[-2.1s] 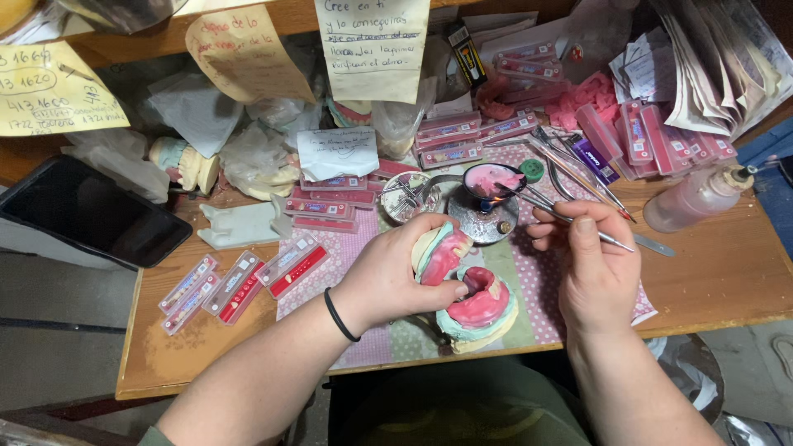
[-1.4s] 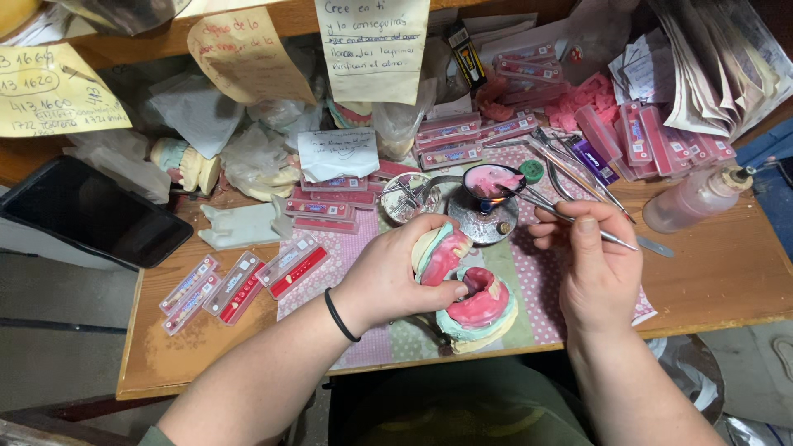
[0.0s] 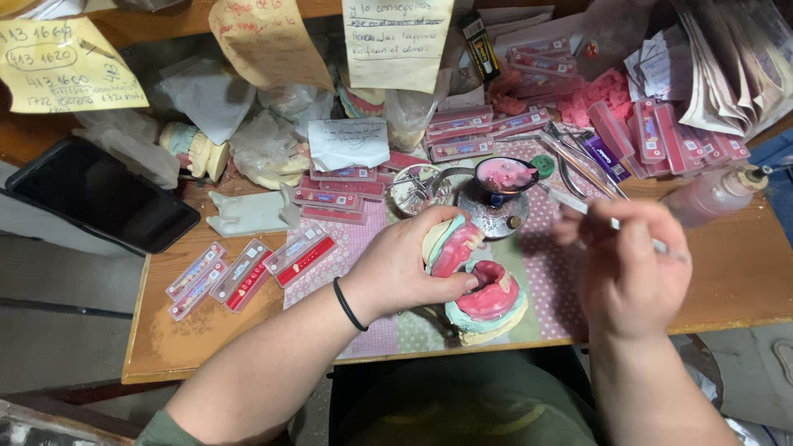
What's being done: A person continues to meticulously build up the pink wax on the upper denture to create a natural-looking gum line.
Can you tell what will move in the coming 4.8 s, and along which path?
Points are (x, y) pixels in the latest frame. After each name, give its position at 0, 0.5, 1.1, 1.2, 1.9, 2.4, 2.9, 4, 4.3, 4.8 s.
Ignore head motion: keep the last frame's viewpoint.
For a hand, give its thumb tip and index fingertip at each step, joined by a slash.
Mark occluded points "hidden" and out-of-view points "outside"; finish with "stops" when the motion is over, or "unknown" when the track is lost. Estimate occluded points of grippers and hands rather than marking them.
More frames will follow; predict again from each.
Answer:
metal wax spatula: (607, 221) (587, 206) (554, 267) (558, 267) (543, 274) (559, 273) (562, 274) (595, 215) (551, 268) (540, 279)
right hand: (633, 220)/(601, 212) (604, 199)/(578, 195) (574, 274)/(547, 263) (576, 272)/(549, 261) (557, 294)/(529, 271) (575, 282)/(549, 265) (580, 283)/(551, 265) (615, 215)/(589, 204) (574, 279)/(545, 264) (552, 299)/(525, 276)

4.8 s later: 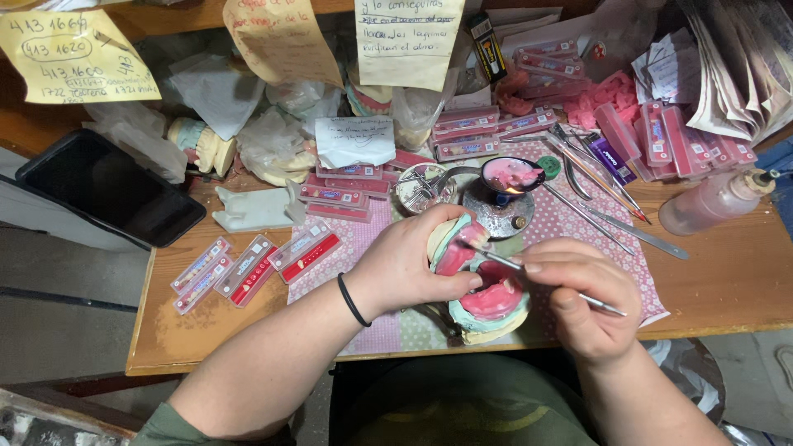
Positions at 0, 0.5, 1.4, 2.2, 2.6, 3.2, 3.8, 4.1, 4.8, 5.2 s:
metal wax spatula: (545, 278) (560, 268) (607, 211) (622, 234) (591, 221) (575, 212) (594, 245) (577, 242) stops
left hand: (472, 285)/(468, 218) (473, 287)/(468, 218) (477, 281)/(465, 218) (476, 277)/(470, 214) (467, 276)/(469, 209) (464, 279)/(467, 212) (466, 280)/(466, 214) (470, 292)/(465, 215) (461, 280)/(465, 216) (461, 273)/(467, 215)
right hand: (558, 297)/(530, 274) (570, 284)/(541, 257) (621, 208)/(605, 194) (643, 226)/(625, 222) (616, 200)/(576, 211) (594, 164)/(576, 199) (628, 233)/(588, 233) (598, 238)/(565, 230) stops

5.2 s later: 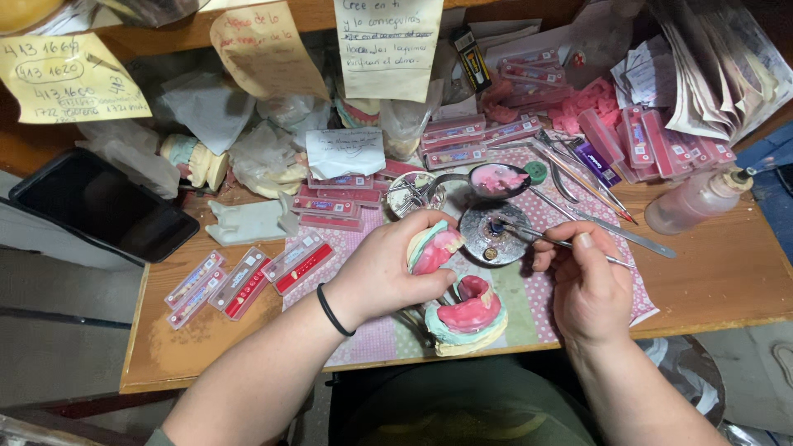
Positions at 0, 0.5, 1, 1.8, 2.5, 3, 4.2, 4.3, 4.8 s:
metal wax spatula: (564, 244) (554, 285) (534, 286) (584, 222) (571, 238) (535, 286) (527, 282) stops
right hand: (582, 236)/(554, 234) (571, 293)/(537, 277) (548, 287)/(517, 276) (591, 216)/(582, 213) (584, 226)/(569, 230) (545, 282)/(518, 275) (537, 281)/(508, 272) (535, 281)/(506, 273) (529, 284)/(499, 276)

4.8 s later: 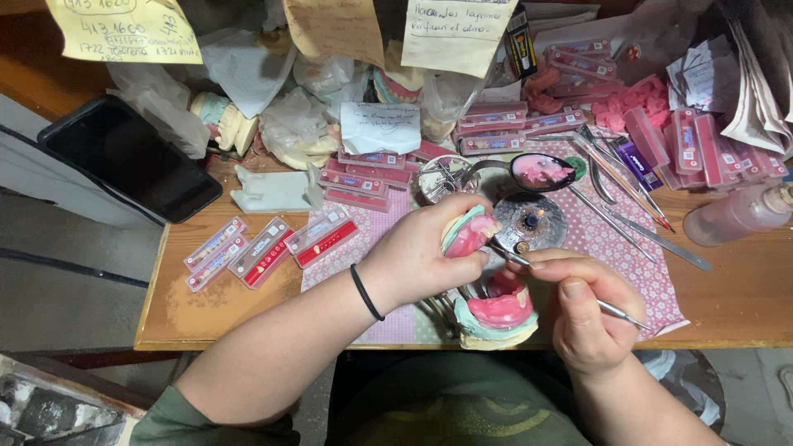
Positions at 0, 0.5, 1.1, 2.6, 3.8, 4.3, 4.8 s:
metal wax spatula: (567, 285) (551, 280) (563, 291) (544, 287) (543, 290) (536, 296) (595, 306)
right hand: (573, 282)/(538, 271) (514, 268)/(501, 264) (564, 292)/(552, 274) (541, 286)/(530, 277) (528, 286)/(519, 282) (530, 289)/(513, 289) (571, 298)/(555, 282)

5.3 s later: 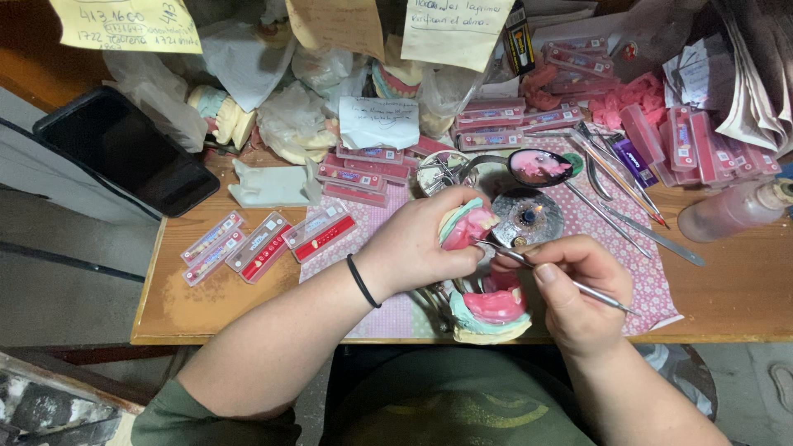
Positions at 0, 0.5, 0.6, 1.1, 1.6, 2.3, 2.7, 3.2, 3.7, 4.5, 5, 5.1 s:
metal wax spatula: (555, 275) (546, 279) (546, 279) (545, 278) (542, 278) (560, 281) (509, 221) (484, 221) (496, 203) (620, 139) (623, 146) (623, 153)
left hand: (476, 254)/(488, 199) (477, 251)/(489, 196) (477, 251)/(489, 197) (478, 255)/(488, 199) (477, 252)/(487, 200) (472, 252)/(484, 205) (478, 261)/(485, 209) (475, 257)/(479, 215) (477, 260)/(480, 212) stops
right hand: (534, 272)/(531, 259) (532, 272)/(525, 263) (529, 272)/(521, 263) (526, 272)/(521, 265) (512, 274)/(511, 266) (539, 276)/(531, 263) (458, 245)/(488, 220) (455, 230)/(468, 221) (467, 210)/(481, 198) (570, 155)/(611, 131) (569, 158)/(613, 133) (573, 152)/(607, 139)

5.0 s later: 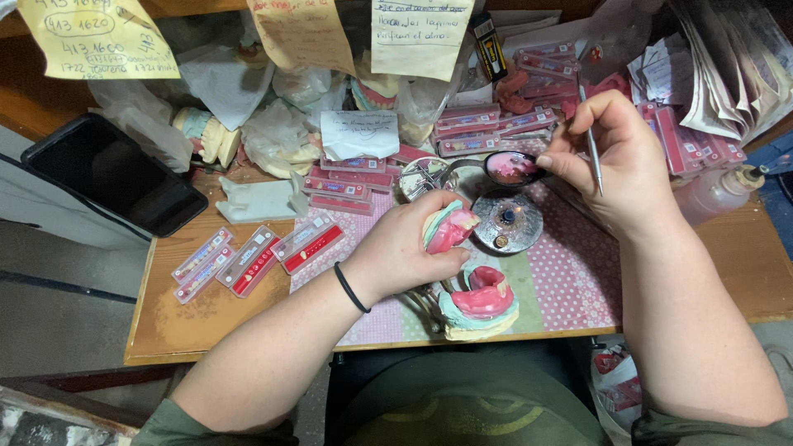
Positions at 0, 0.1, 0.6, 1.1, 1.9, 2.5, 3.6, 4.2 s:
metal wax spatula: (591, 142) (592, 149) (594, 234) (576, 237) (575, 237) (574, 238) (576, 241) (519, 260)
left hand: (462, 256)/(465, 207) (461, 258)/(465, 208) (464, 275)/(469, 210) (460, 266)/(466, 205) (467, 265)/(465, 204) stops
right hand: (542, 157)/(581, 131) (545, 150)/(576, 136) (572, 220)/(572, 215) (576, 229)/(566, 224) (578, 231)/(567, 225) (581, 236)/(566, 226) (584, 241)/(573, 229) (531, 274)/(511, 261)

